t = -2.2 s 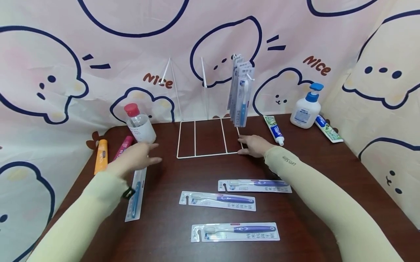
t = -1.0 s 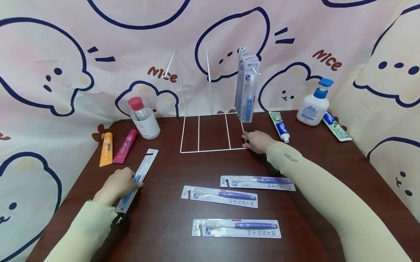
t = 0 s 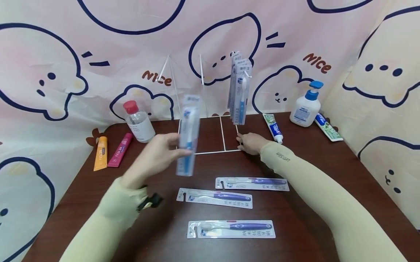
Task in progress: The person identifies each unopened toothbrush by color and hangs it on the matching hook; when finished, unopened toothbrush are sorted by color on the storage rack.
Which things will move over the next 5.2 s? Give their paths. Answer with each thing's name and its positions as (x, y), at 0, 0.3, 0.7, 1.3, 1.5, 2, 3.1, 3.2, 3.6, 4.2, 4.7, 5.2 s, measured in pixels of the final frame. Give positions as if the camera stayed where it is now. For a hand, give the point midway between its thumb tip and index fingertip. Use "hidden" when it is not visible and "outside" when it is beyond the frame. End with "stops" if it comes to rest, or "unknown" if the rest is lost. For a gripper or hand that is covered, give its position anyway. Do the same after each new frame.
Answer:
packaged blue toothbrush: (188, 135) (235, 121) (247, 112) (247, 109) (245, 107) (241, 103) (243, 99) stops
left hand: (186, 148) (233, 130) (244, 122) (243, 118) (242, 116) (237, 114) (220, 115) (208, 117) (174, 135) (176, 147) (176, 147) unknown
right hand: (233, 143) (232, 143) (237, 143) (234, 139) (234, 139) (233, 144) (232, 144) (233, 143) (233, 143) (232, 143) (236, 150) (250, 178)

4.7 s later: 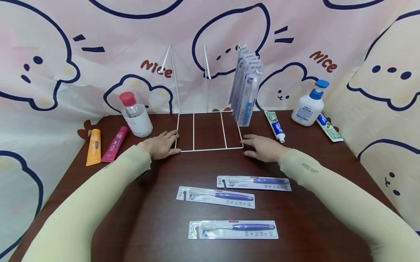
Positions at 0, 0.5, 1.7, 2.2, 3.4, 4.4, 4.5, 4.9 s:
packaged purple toothbrush: (253, 183) (253, 182) (232, 139) (225, 117) (210, 100) (207, 79) (206, 80) (201, 78)
right hand: (239, 148) (254, 177) (239, 150) (222, 130) (206, 109) (205, 90) (205, 91) (202, 119)

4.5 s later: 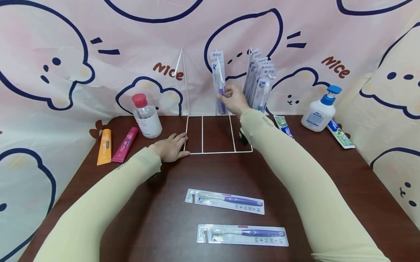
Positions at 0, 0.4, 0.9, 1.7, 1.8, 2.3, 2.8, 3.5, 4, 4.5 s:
packaged purple toothbrush: (225, 201) (225, 201) (224, 200) (225, 200) (225, 200) (229, 197) (226, 136) (234, 123) (229, 112) (224, 106)
right hand: (216, 94) (212, 122) (227, 191) (230, 201) (230, 202) (231, 196) (227, 148) (229, 129) (223, 117) (218, 110)

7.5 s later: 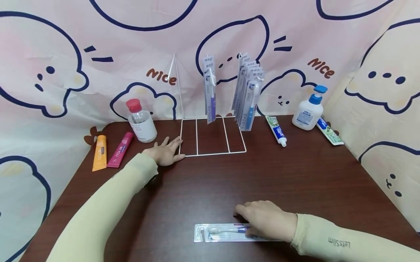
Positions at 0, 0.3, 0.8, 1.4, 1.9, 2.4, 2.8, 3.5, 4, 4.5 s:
packaged purple toothbrush: (238, 232) (238, 232) (234, 214) (227, 138) (216, 117) (216, 115) (213, 108) (211, 101) (212, 100) hidden
right hand: (238, 227) (236, 231) (238, 218) (220, 147) (209, 126) (208, 121) (206, 116) (205, 111) (205, 108) unknown

